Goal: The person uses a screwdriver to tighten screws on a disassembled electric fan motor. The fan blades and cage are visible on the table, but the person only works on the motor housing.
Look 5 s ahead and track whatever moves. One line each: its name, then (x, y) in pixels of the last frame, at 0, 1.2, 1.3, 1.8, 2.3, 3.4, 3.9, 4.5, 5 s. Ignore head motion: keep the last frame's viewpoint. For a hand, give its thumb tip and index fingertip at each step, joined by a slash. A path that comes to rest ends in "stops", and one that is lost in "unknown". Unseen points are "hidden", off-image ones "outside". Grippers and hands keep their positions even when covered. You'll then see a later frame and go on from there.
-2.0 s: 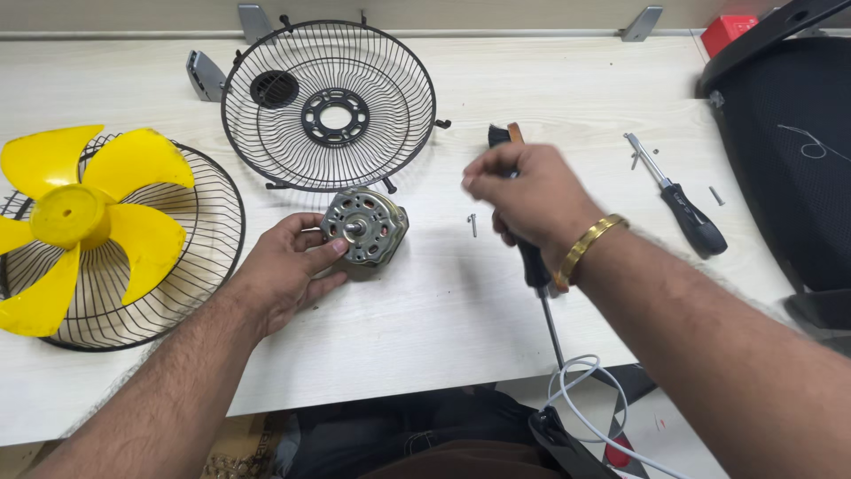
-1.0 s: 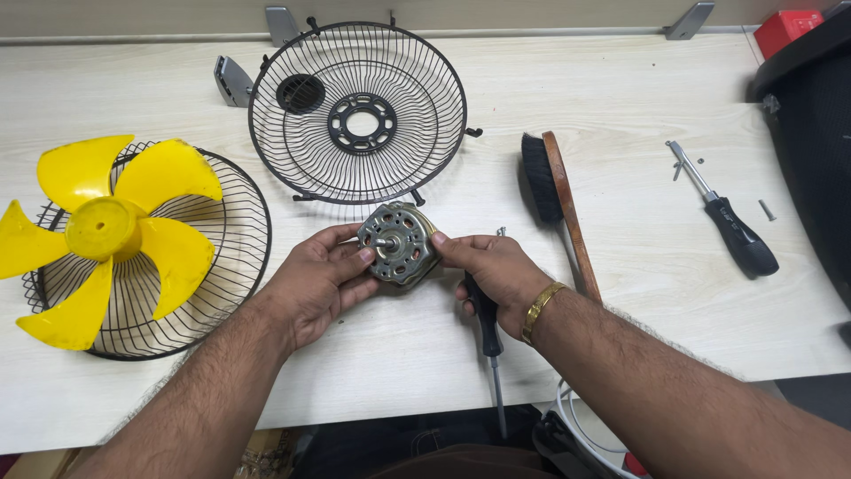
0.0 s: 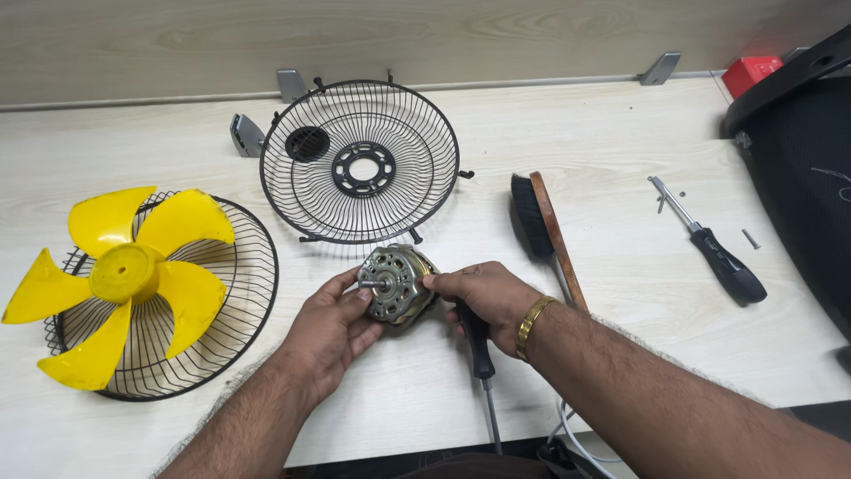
metal fan motor: (398, 285) (391, 272) stops
long black-handled Phillips screwdriver: (483, 369) (483, 369) (482, 371) (478, 366) (480, 368) (475, 364) (474, 361) (472, 363) (466, 362)
left hand: (361, 289)/(363, 279) (387, 308)/(387, 291) (389, 307)/(390, 294) (391, 309)/(389, 296) (398, 312)/(395, 300) (398, 314)/(395, 296) (393, 306)/(393, 297) stops
right hand: (423, 281)/(440, 297) (414, 296)/(416, 303) (415, 295)/(417, 302) (419, 297)/(419, 299) (417, 292)/(424, 301) (416, 286)/(421, 295) stops

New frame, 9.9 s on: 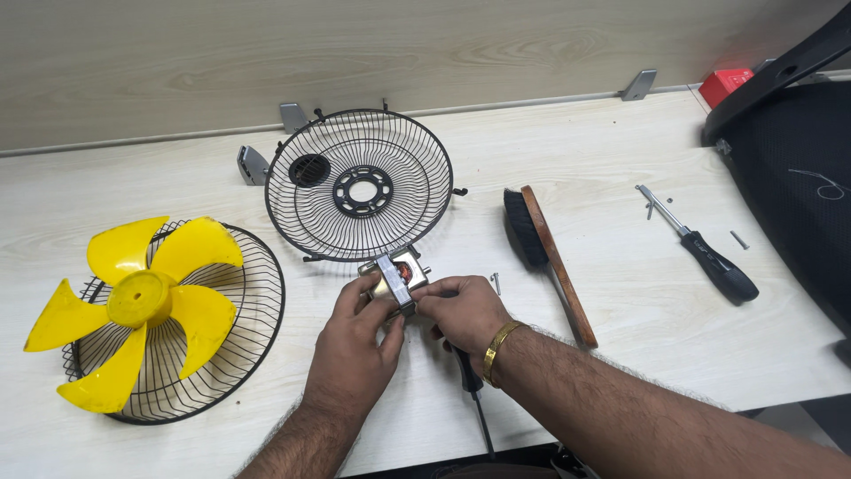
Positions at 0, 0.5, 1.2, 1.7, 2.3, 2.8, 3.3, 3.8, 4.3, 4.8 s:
metal fan motor: (396, 279) (400, 285) (392, 277) (394, 284) (394, 284) (394, 284) (381, 280) (394, 291) (400, 314) (414, 322)
long black-handled Phillips screwdriver: (472, 381) (486, 388) (520, 370) (519, 399) (530, 375) (532, 371) (538, 409) (513, 414) (505, 401) (501, 358)
small silver screw: hidden hidden (425, 302) (482, 324) (500, 292) (506, 284) (495, 286) stops
left hand: (398, 323)/(393, 300) (390, 316)/(385, 303) (416, 316)/(409, 305) (482, 331)/(474, 338) (469, 357)/(446, 365) (403, 361)/(341, 322) (411, 293)/(327, 280) (423, 322)/(374, 269) (415, 331)/(402, 293) (423, 316)/(389, 289)
right hand: (420, 306)/(413, 306) (452, 306)/(449, 307) (513, 290)/(512, 284) (485, 319)/(481, 327) (509, 297)/(504, 297) (511, 296)/(508, 287) (524, 330)/(521, 328) (471, 331)/(476, 316) (439, 326)/(454, 285) (428, 326)/(452, 290)

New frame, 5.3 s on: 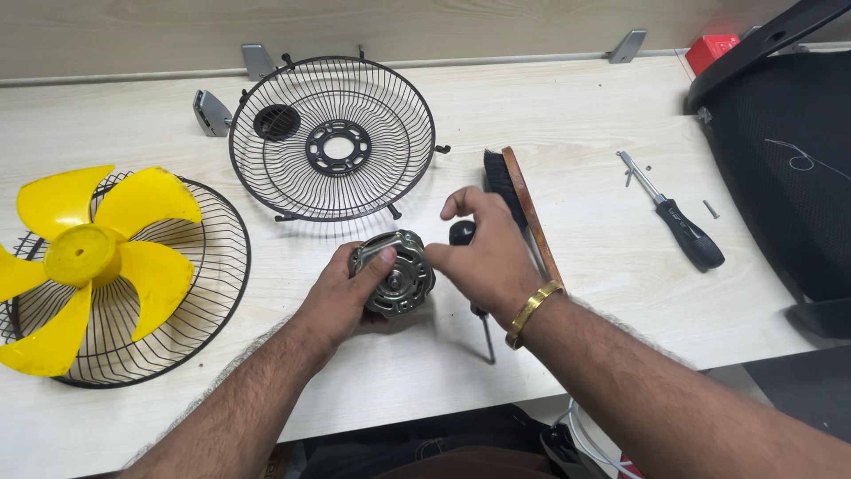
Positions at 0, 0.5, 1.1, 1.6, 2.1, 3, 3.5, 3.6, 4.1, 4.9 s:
metal fan motor: (395, 273) (404, 292) (394, 286) (386, 278) (388, 283) (391, 281) (390, 267) stops
long black-handled Phillips screwdriver: (475, 293) (508, 220) (558, 175) (513, 193) (511, 198) (488, 187) (477, 213) (464, 219) (456, 228) (433, 242)
left hand: (386, 244)/(376, 257) (407, 284)/(374, 258) (399, 271)/(373, 248) (390, 258)/(369, 245) (389, 260)/(368, 249) (398, 268)/(376, 249) (395, 252)/(368, 236) (391, 255)/(368, 237) stops
right hand: (429, 258)/(449, 222) (492, 206)/(514, 151) (554, 159)/(597, 117) (521, 193)/(558, 125) (522, 189)/(561, 118) (522, 176)/(563, 117) (505, 206)/(534, 155) (492, 210)/(519, 162) (479, 226)/(500, 173) (440, 262)/(446, 194)

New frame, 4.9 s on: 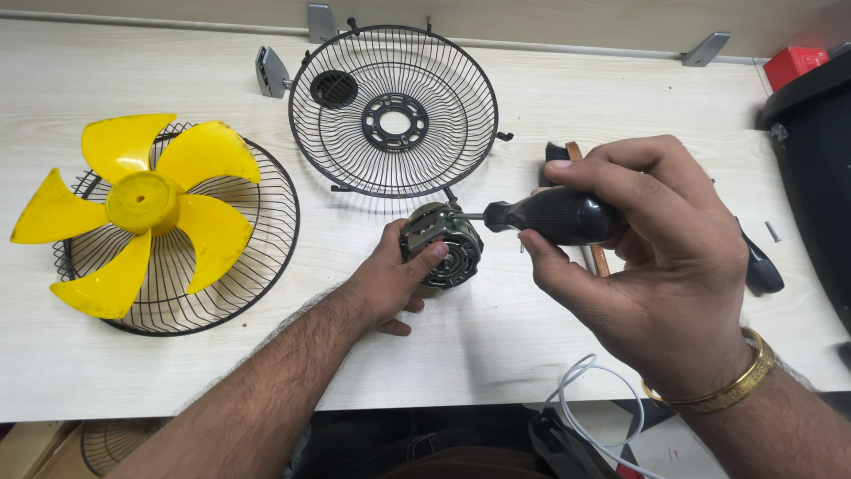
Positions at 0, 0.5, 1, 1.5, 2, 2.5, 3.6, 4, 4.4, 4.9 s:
long black-handled Phillips screwdriver: (521, 216) (511, 199) (505, 196) (497, 210) (499, 218) (499, 218) (519, 219) (539, 241) stops
right hand: (524, 237)/(546, 165) (519, 207)/(594, 144) (513, 212)/(580, 159) (501, 238)/(547, 191) (497, 246)/(540, 199) (487, 243)/(534, 198) (524, 246)/(585, 190) (545, 259)/(577, 229) (547, 261)/(582, 237) (543, 258)/(573, 234)

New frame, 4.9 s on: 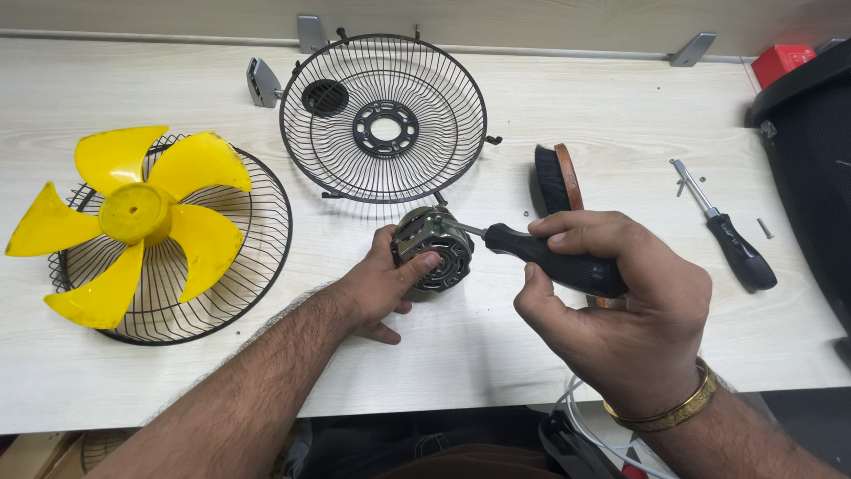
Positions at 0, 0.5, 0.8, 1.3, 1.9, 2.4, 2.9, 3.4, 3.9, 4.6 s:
metal fan motor: (433, 247) (431, 248) (429, 245) (427, 249) (426, 247) (427, 248) (423, 248) (429, 247) (438, 244) (452, 245)
long black-handled Phillips screwdriver: (521, 246) (494, 253) (502, 251) (497, 259) (506, 221) (508, 209) (507, 206) (496, 213) stops
left hand: (437, 248)/(398, 224) (432, 248)/(397, 225) (430, 248)/(394, 224) (431, 250)/(395, 228) (430, 250)/(393, 227) (430, 251)/(393, 228) (428, 253)/(385, 232) (440, 237)/(427, 191) (487, 234)/(482, 202) (503, 240)/(490, 175)
right hand: (528, 264)/(556, 240) (495, 287)/(510, 263) (499, 289)/(559, 255) (493, 338)/(530, 297) (530, 254)/(574, 220) (535, 225)/(572, 194) (531, 232)/(575, 212) (510, 241)/(550, 200) (520, 243)/(564, 207) (508, 231)/(545, 204)

